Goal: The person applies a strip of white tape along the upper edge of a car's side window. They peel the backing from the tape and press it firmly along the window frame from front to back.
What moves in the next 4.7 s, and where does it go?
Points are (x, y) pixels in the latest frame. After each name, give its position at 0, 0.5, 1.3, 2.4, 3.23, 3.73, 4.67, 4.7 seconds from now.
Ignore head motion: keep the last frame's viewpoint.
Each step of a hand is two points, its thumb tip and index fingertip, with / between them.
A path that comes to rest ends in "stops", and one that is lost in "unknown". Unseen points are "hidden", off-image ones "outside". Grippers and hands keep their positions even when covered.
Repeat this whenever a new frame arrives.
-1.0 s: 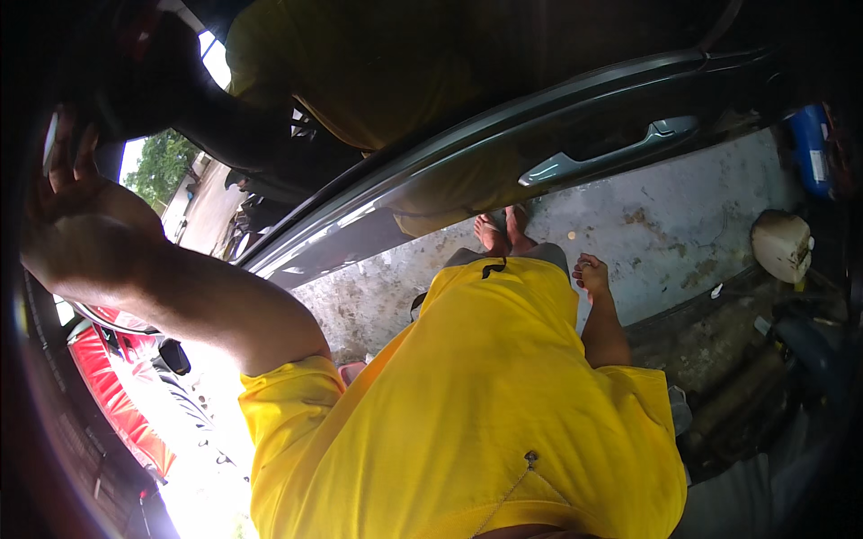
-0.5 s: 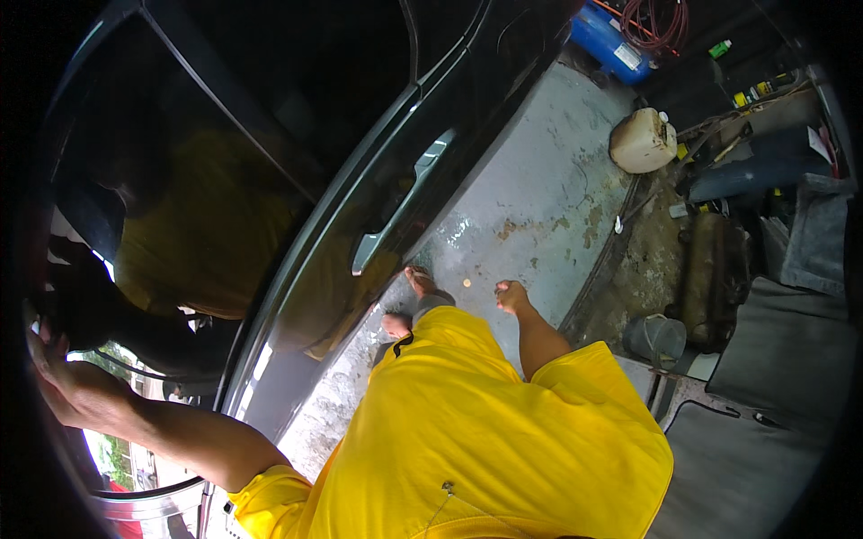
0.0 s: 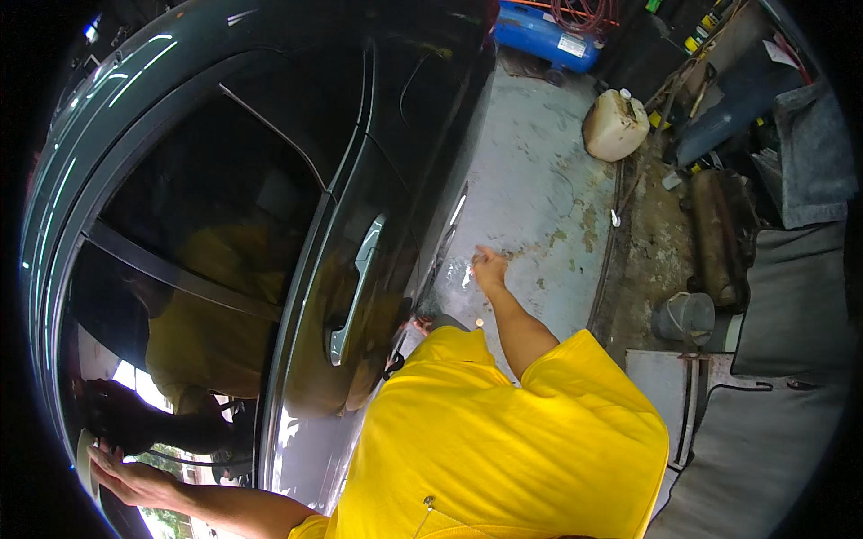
left hand: (92, 452)/(85, 438) (98, 432)/(87, 419) (115, 423)/(88, 425) unknown
right hand: (475, 256)/(473, 248) (448, 85)/(445, 51) unknown

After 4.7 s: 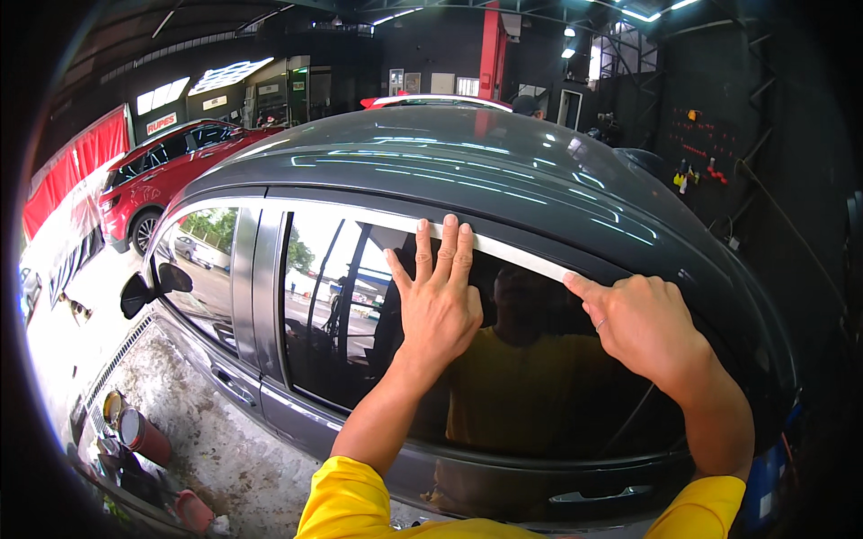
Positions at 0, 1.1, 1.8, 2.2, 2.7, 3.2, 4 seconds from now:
left hand: (459, 287)/(464, 228) (497, 295)/(506, 237) (487, 300)/(502, 233) (505, 306)/(521, 239) (540, 314)/(551, 252) (469, 282)/(470, 219) (539, 309)/(545, 246)
right hand: (595, 307)/(573, 279) (602, 298)/(580, 277) (644, 319)/(629, 296) (647, 311)/(630, 296) stops

